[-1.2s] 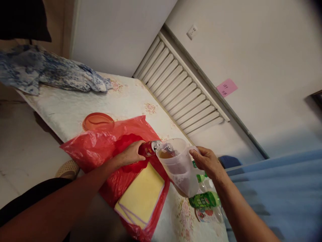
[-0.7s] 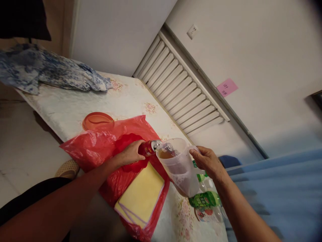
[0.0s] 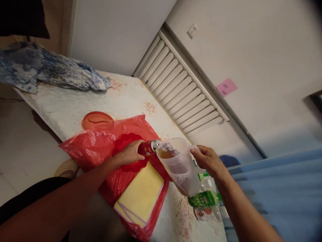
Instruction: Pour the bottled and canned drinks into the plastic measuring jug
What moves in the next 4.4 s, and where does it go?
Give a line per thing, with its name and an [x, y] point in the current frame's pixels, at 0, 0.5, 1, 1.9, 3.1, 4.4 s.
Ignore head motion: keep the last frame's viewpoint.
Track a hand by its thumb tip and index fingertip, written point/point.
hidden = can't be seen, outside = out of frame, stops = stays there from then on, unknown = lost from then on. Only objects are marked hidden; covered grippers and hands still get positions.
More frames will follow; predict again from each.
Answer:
red drink can: [148, 148] [148, 148] [148, 148] [148, 149] [149, 149] [135, 129]
translucent plastic measuring jug: [180, 165] [180, 165] [180, 166] [180, 166] [179, 166] [159, 142]
left hand: [143, 157]/[147, 145] [143, 157]/[147, 145] [143, 157]/[147, 146] [142, 157]/[147, 146] [141, 157]/[147, 147] [137, 138]/[133, 125]
right hand: [190, 148]/[196, 158] [190, 148]/[197, 158] [190, 149]/[197, 158] [189, 149]/[197, 158] [189, 149]/[196, 158] [191, 142]/[185, 154]

